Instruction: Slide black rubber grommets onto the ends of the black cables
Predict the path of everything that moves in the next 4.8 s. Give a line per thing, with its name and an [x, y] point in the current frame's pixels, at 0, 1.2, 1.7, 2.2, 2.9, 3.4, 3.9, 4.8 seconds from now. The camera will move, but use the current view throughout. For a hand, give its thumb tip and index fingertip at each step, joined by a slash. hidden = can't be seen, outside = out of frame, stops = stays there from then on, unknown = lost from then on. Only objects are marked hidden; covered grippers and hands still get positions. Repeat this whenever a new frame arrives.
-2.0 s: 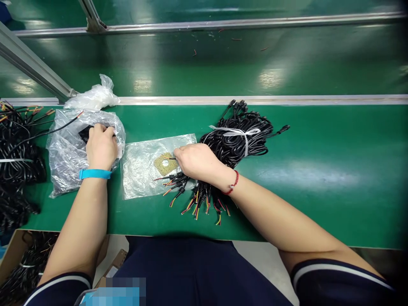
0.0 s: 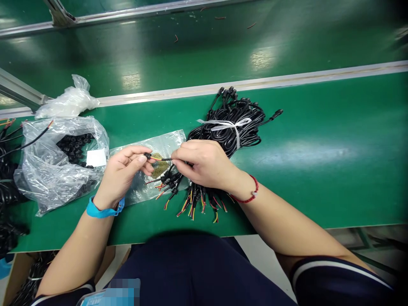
black cable bundle with white tie: [228, 133] [228, 133] [228, 133] [228, 133] [228, 133] [228, 133] [228, 133] [216, 154]
black rubber grommet: [147, 156] [162, 165] [166, 168] [160, 159] [168, 163] [166, 162] hidden hidden
left hand: [149, 157]/[152, 152] [163, 169]/[159, 166] [167, 173]/[166, 171] [163, 164]/[160, 159] [170, 168]/[167, 164] [167, 167]/[165, 163] [168, 176]/[164, 150] [119, 144]/[116, 139]
right hand: [176, 158]/[178, 166] [175, 162]/[176, 172] [174, 165]/[175, 173] [171, 161]/[168, 160] [174, 162]/[178, 171] [174, 160]/[174, 167] [177, 167]/[175, 172] [224, 154]/[207, 123]

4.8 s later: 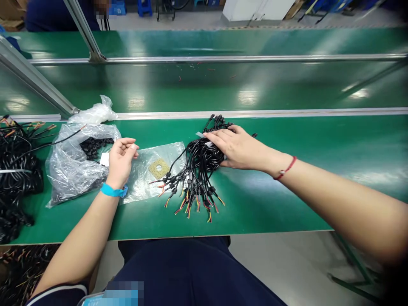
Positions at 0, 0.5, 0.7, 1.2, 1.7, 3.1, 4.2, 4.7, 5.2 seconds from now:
black cable bundle with white tie: [209, 155] [319, 130] [349, 157] [362, 163] stops
black cable bundle with white tie: [18, 173] [18, 173] [18, 173] [18, 173] [12, 176] [89, 183] [179, 167] [200, 171] [234, 142]
left hand: [137, 145]/[134, 142] [141, 148]/[138, 144] [146, 150]/[143, 147] [126, 142]/[124, 140] [1, 168]/outside outside/[76, 144] [127, 116]/[153, 98] [117, 64]/[135, 46] [162, 89]/[165, 108]
right hand: [215, 161]/[203, 136] [296, 149]/[332, 125] [327, 152]/[360, 143] [284, 149]/[294, 141] [219, 153]/[217, 146] [156, 269]/[142, 164] [226, 177]/[199, 157] [241, 169]/[220, 149] [282, 135]/[253, 131]

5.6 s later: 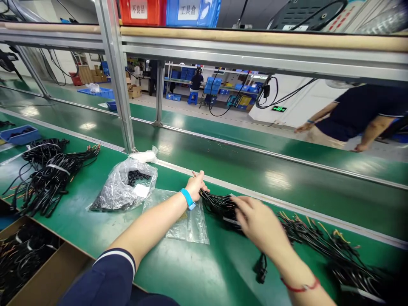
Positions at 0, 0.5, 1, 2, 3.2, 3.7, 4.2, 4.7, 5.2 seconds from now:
black rubber grommet: hidden hidden hidden hidden [180, 191] [179, 194] [186, 200] stops
left hand: [203, 169]/[204, 180] [197, 172]/[200, 176] [182, 169]/[180, 172] [134, 183]/[130, 182] [182, 193]/[179, 189] [182, 196]/[179, 191] [188, 202]/[185, 199] stops
right hand: [237, 211]/[230, 200] [201, 200]/[198, 197] [197, 201]/[195, 201] [191, 200]/[186, 197] [188, 216]/[186, 216] [193, 211]/[190, 210] [202, 209]/[199, 210] stops

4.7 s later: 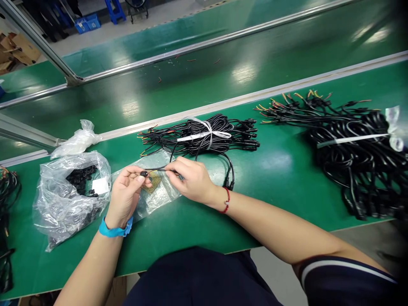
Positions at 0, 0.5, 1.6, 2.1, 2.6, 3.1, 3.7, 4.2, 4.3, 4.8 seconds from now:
black rubber grommet: [143, 174] [144, 173] [146, 175] [144, 176] [143, 174] [143, 175] [153, 180] [156, 183] [157, 183] [162, 186]
left hand: [146, 176]/[142, 171] [146, 177]/[142, 171] [149, 177]/[146, 173] [146, 177]/[144, 173] [144, 176]/[142, 171] [145, 177]/[142, 173] [156, 182]/[152, 180] [158, 187]/[154, 182] [158, 188]/[155, 183] [162, 190]/[161, 186]
right hand: [168, 171]/[167, 172] [169, 172]/[166, 173] [169, 175]/[166, 177] [169, 173]/[166, 174] [168, 176]/[166, 177] [168, 177]/[165, 178] [166, 179]/[165, 180] [169, 182]/[170, 190] stops

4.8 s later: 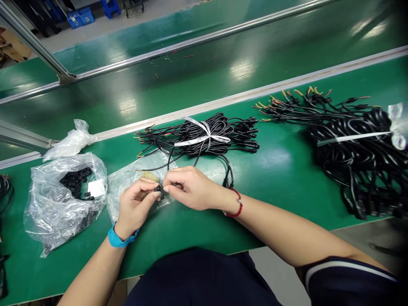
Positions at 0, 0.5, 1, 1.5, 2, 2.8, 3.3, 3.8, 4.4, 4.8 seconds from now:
black rubber grommet: [159, 189] [153, 182] [158, 186] [159, 183] [164, 183] [177, 201] stops
left hand: [159, 193]/[158, 188] [157, 187]/[153, 181] [160, 192]/[157, 187] [158, 188]/[157, 182] [162, 188]/[161, 183] [81, 178]/[85, 171] [94, 179]/[92, 169] [87, 177]/[85, 176] [136, 177]/[134, 172] [140, 179]/[139, 173]
right hand: [167, 186]/[169, 194] [163, 182]/[161, 184] [165, 186]/[165, 194] [164, 182]/[163, 184] [165, 183]/[167, 188] [167, 168]/[169, 169] [152, 177]/[152, 176] [160, 182]/[162, 184] [162, 172]/[160, 175] [163, 174]/[161, 178]

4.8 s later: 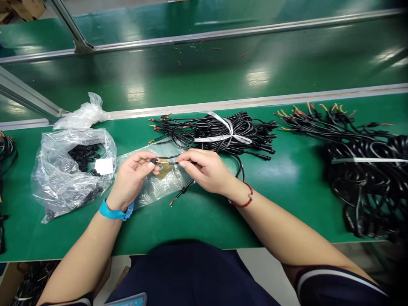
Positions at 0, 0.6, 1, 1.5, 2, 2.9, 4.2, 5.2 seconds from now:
black rubber grommet: [154, 162] [154, 163] [160, 165] [160, 167] [166, 174] [173, 172] [172, 174] [173, 169]
left hand: [156, 163]/[155, 157] [156, 165]/[154, 158] [161, 168]/[160, 161] [164, 168]/[160, 167] [165, 174]/[168, 174] [170, 177]/[174, 173] [173, 177]/[171, 170] [173, 175]/[173, 169]
right hand: [181, 162]/[177, 165] [181, 162]/[177, 166] [182, 160]/[177, 164] [177, 169]/[173, 167] [175, 175]/[174, 177] [181, 171]/[183, 178] [185, 171]/[185, 179] [180, 168]/[178, 174]

